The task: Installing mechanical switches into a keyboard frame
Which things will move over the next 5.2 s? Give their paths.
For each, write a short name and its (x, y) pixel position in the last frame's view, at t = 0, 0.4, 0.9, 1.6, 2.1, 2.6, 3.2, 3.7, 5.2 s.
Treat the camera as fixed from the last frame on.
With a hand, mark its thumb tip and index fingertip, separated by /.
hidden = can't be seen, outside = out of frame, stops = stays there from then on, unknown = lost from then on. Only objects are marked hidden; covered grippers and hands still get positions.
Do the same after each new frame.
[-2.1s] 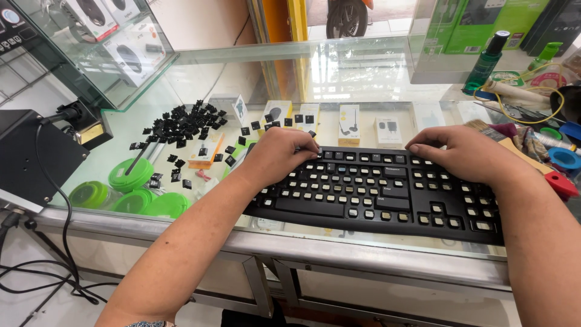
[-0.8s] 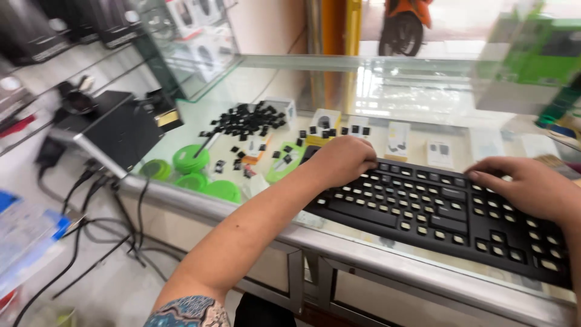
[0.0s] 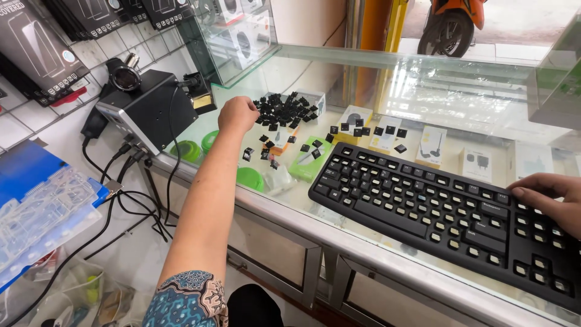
black keycap: (257, 107) (316, 116) (369, 123) (377, 138) (375, 134) (376, 137) (373, 139) (399, 179) (411, 188)
left hand: (254, 114)/(255, 115) (319, 114)/(319, 111) (374, 127)/(373, 123) (380, 145)/(380, 142) (370, 139)/(381, 133) (379, 143)/(383, 137) (375, 143)/(379, 140) (401, 182)/(405, 178) (411, 203)/(419, 188)
right hand: (516, 191)/(509, 191) (514, 195)/(509, 198) (531, 190)/(524, 193) (532, 189)/(523, 191) (528, 190)/(518, 192) (528, 192)/(521, 193) (530, 189)/(522, 190) (532, 189)/(524, 193) (528, 189)/(522, 198)

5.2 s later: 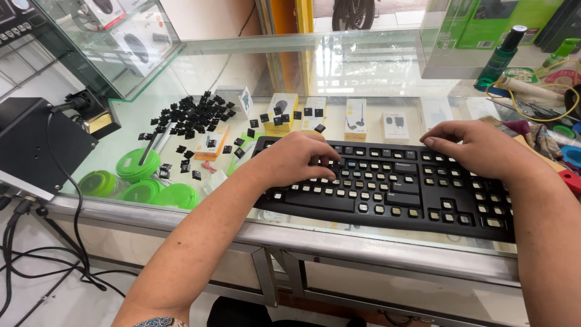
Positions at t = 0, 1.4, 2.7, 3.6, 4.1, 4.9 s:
black keycap: hidden (172, 114) (170, 123) (356, 142) (387, 143) (401, 156)
left hand: (335, 178)/(340, 162) (166, 118)/(175, 116) (173, 131)/(172, 125) (351, 142)/(361, 141) (387, 148)/(391, 144) (395, 157)/(397, 158)

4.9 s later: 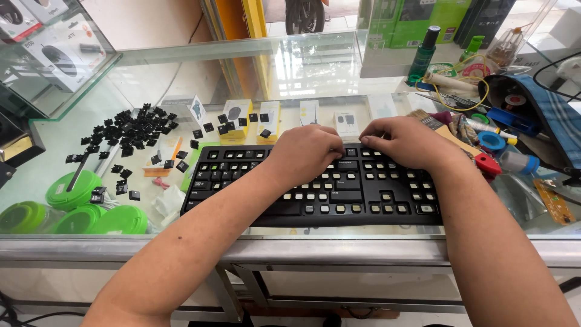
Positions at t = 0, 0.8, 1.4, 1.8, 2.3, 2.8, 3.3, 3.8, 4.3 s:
black keycap: hidden hidden hidden (110, 153) (102, 148) (101, 135) (285, 122) stops
left hand: (336, 155)/(338, 155) (296, 117)/(296, 119) (93, 156)/(116, 153) (100, 155)/(110, 143) (105, 154)/(110, 138) (108, 140)/(113, 126) (282, 122)/(288, 124) (171, 97)/(171, 103) (132, 147)/(130, 145)

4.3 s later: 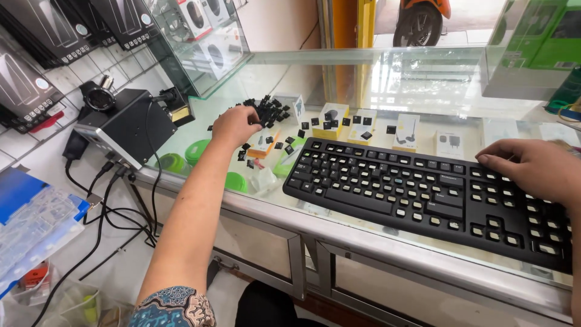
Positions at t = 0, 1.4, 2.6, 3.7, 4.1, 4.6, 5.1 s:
black keycap: (253, 121) (345, 147) (346, 155) (344, 157) (482, 204) (547, 214) (538, 211)
left hand: (259, 127)/(257, 125) (339, 152)/(349, 145) (343, 159)/(347, 153) (342, 162)/(346, 152) (474, 211)/(483, 201) (540, 217)/(542, 213) (532, 216)/(532, 210)
right hand: (483, 156)/(481, 161) (485, 157)/(484, 166) (482, 159)/(480, 167) (494, 159)/(486, 158) (576, 135)/(570, 137) outside outside

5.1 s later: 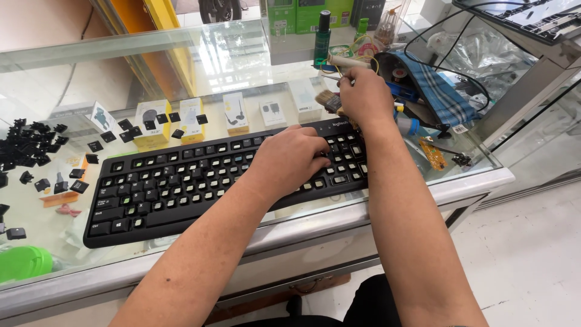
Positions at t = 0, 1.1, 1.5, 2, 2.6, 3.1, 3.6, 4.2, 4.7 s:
black keycap: (327, 155) (332, 159) (331, 156) hidden hidden (336, 153) (336, 156) (339, 157) hidden
left hand: (324, 161)/(324, 156) (329, 164)/(331, 158) (327, 159)/(332, 156) (336, 157)/(338, 157) (332, 163)/(337, 156) (331, 146)/(334, 147) (333, 161)/(336, 156) (333, 157)/(336, 158) (328, 156)/(337, 164)
right hand: (348, 79)/(343, 81) (342, 82)/(340, 84) (340, 84)/(339, 86) (339, 83)/(338, 87) (338, 83)/(338, 88) stops

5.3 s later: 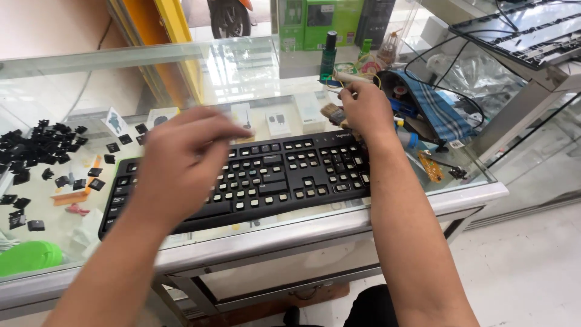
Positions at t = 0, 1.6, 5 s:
left hand: (225, 137)/(251, 137) (106, 215)/(113, 197) outside/(2, 190)

